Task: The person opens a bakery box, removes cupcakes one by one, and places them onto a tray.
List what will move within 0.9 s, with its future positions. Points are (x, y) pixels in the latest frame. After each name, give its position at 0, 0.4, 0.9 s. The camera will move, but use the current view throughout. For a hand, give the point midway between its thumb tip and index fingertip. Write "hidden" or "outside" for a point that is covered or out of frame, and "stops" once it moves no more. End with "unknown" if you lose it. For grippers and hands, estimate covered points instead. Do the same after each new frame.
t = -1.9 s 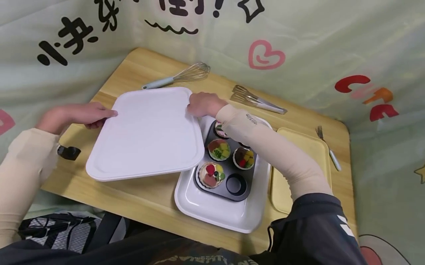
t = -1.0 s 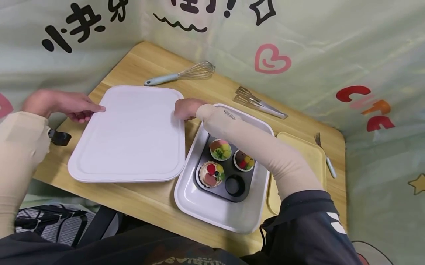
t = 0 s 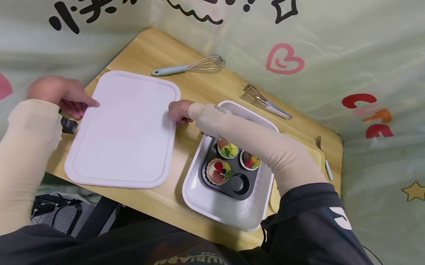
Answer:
right hand: (178, 118) (167, 114) (179, 107)

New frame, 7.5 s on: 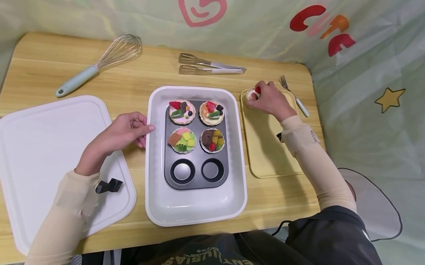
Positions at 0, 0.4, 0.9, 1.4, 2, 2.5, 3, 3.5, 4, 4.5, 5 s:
chocolate cupcake with yellow fruit: (212, 141) (212, 141) (212, 141) (212, 141) (212, 141) (212, 141) (212, 141) (209, 139) (209, 139) (212, 135) (222, 127)
right hand: (259, 97) (257, 96) (254, 96) (259, 83) (202, 92) (203, 122) (208, 136) (210, 140) (212, 140) (213, 140) (224, 128)

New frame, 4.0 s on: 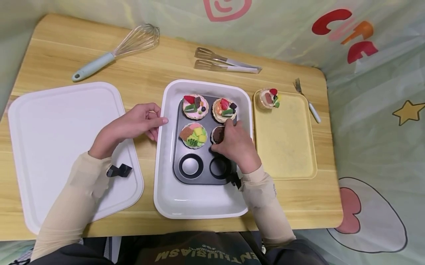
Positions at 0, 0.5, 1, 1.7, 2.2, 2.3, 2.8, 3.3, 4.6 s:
chocolate cupcake with yellow fruit: (221, 136) (225, 133) (236, 125) (304, 102) (301, 105) (301, 106) (301, 106) (301, 106) (303, 111)
right hand: (224, 138) (225, 137) (237, 127) (305, 107) (304, 106) (305, 105) (305, 105) (308, 101) (202, 121)

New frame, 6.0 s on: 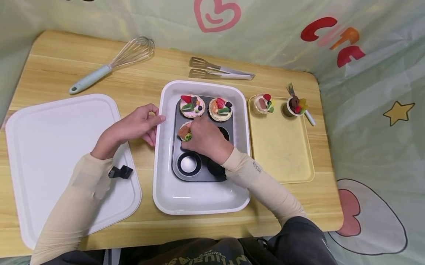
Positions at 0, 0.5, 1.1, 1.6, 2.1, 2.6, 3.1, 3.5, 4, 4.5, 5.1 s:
cupcake with green, yellow and pink toppings: (189, 132) (189, 131) (205, 120) (236, 113) (273, 115) (271, 124) (271, 127) stops
right hand: (191, 140) (191, 141) (209, 126) (238, 116) (273, 119) (271, 129) (271, 132) (273, 129) (273, 120) (251, 109) (221, 88)

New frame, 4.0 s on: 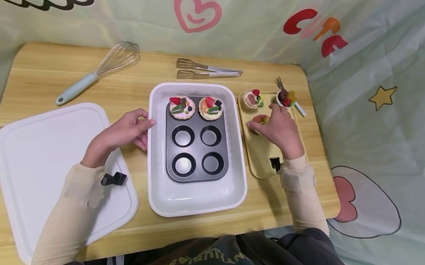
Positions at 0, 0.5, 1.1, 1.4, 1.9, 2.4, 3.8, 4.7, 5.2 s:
cream cupcake with strawberry, orange and green leaves: (211, 108) (211, 108) (211, 108) (211, 108) (208, 106) (208, 105) (212, 98) (249, 94) (280, 100)
right hand: (263, 115) (239, 105) (208, 87) (203, 95) (205, 108) (208, 107) (212, 101) (250, 94) (282, 104)

